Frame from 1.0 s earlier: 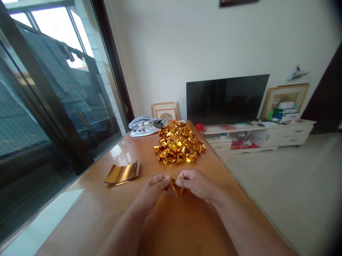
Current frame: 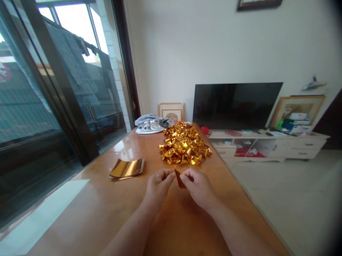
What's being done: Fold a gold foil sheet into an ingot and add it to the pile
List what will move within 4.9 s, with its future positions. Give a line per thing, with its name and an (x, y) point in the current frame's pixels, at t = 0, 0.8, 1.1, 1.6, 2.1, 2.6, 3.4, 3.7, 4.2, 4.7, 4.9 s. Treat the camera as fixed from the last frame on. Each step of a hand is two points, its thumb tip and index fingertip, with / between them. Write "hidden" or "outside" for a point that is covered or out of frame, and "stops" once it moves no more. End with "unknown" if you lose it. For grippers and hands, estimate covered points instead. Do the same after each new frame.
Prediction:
folded gold foil piece: (180, 180) (177, 179) (177, 179) (177, 182) (178, 184) (179, 187) (176, 180) (179, 185) (179, 184) (178, 186) (176, 184)
left hand: (176, 174)/(177, 175) (176, 174)/(174, 177) (176, 174)/(174, 176) (175, 173)/(173, 177) (170, 170)/(173, 172) (174, 174)/(174, 180) (169, 170)/(169, 177) (178, 177)/(178, 177) (179, 179)/(178, 184) (181, 179)/(179, 189) (178, 176)/(177, 187)
right hand: (182, 176)/(182, 183) (180, 179)/(181, 185) (180, 179)/(180, 185) (179, 181)/(180, 187) (179, 178)/(182, 184) (178, 180)/(181, 185) (182, 176)/(184, 182) (183, 180)/(186, 185) (187, 178)/(189, 183) (186, 173)/(185, 181) (188, 170)/(186, 175)

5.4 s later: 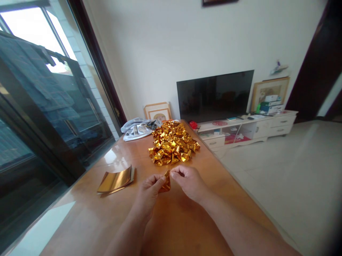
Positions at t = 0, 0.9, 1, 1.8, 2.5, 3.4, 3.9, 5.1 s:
folded gold foil piece: (166, 183) (168, 186) (168, 185) (170, 181) (171, 183) (171, 186) (173, 178) (172, 176)
right hand: (173, 174)/(171, 178) (173, 173)/(174, 179) (174, 171)/(175, 177) (175, 173)/(175, 177) (174, 173)/(174, 177) (172, 174)/(175, 178) (179, 166)/(181, 170) (180, 166)/(182, 167)

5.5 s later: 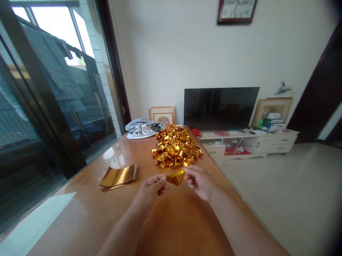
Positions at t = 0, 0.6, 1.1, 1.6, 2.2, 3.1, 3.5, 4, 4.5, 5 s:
folded gold foil piece: (176, 177) (174, 176) (174, 174) (171, 175) (174, 177) (170, 173) (170, 174) (170, 175) stops
left hand: (167, 177)/(168, 185) (166, 177)/(169, 177) (167, 178)/(169, 176) (165, 177)/(167, 176) (169, 178)/(169, 177) (166, 179)/(164, 170) (165, 180)/(164, 171) (166, 179)/(165, 171) stops
right hand: (185, 170)/(186, 172) (184, 173)/(183, 173) (183, 175)/(182, 173) (178, 179)/(178, 176) (182, 178)/(180, 177) (177, 178)/(173, 172) (177, 179)/(172, 170) (178, 179)/(173, 170) (178, 180)/(172, 172) (177, 182)/(174, 183)

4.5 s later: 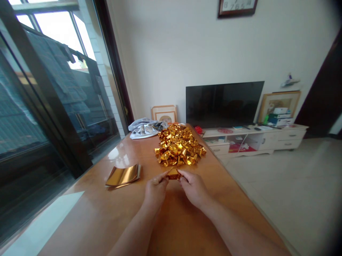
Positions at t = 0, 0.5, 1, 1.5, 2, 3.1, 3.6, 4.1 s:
folded gold foil piece: (174, 174) (172, 175) (171, 175) (172, 176) (172, 177) (175, 177) (176, 185) (179, 190)
left hand: (170, 179)/(171, 171) (169, 180)/(170, 171) (168, 181)/(171, 175) (169, 181)/(172, 177) (169, 182)/(172, 177) (170, 179)/(171, 176) (171, 183)/(173, 180) (173, 186)/(174, 177)
right hand: (181, 178)/(175, 170) (181, 181)/(177, 181) (180, 180)/(178, 180) (181, 179)/(181, 177) (181, 181)/(181, 186) (182, 179)/(184, 185) (182, 178)/(183, 182) (183, 182)/(186, 188)

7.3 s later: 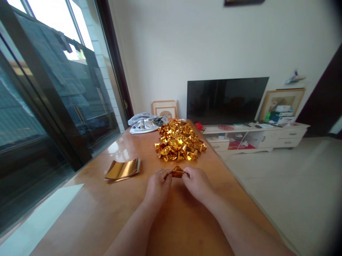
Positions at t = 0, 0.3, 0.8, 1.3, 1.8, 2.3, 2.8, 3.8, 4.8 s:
folded gold foil piece: (177, 172) (177, 172) (174, 172) (174, 172) (175, 172) (175, 171) (176, 169) (177, 172) (163, 165)
left hand: (170, 176)/(176, 171) (169, 175)/(176, 170) (167, 174)/(171, 170) (168, 175)/(174, 174) (169, 174)/(173, 168) (167, 176)/(170, 166) (172, 178)/(172, 165) (180, 179)/(174, 162) (159, 165)/(163, 165)

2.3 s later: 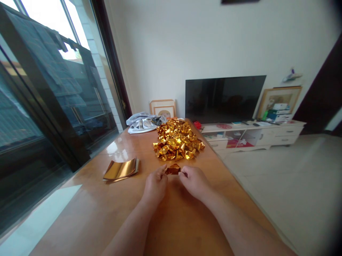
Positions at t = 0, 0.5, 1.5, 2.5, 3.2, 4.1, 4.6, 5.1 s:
folded gold foil piece: (173, 170) (174, 169) (176, 171) (161, 164) (170, 173) (171, 168) (170, 166) (175, 171)
left hand: (166, 175)/(168, 165) (171, 177)/(170, 164) (178, 178)/(173, 161) (157, 164)/(161, 164) (172, 169)/(171, 168) (175, 177)/(170, 161) (177, 176)/(173, 164) (183, 182)/(183, 167)
right hand: (181, 174)/(183, 180) (181, 175)/(182, 180) (183, 173)/(187, 177) (181, 168)/(182, 175) (177, 167)/(176, 174) (178, 167)/(176, 170) (174, 172)/(172, 171) (178, 187)/(176, 160)

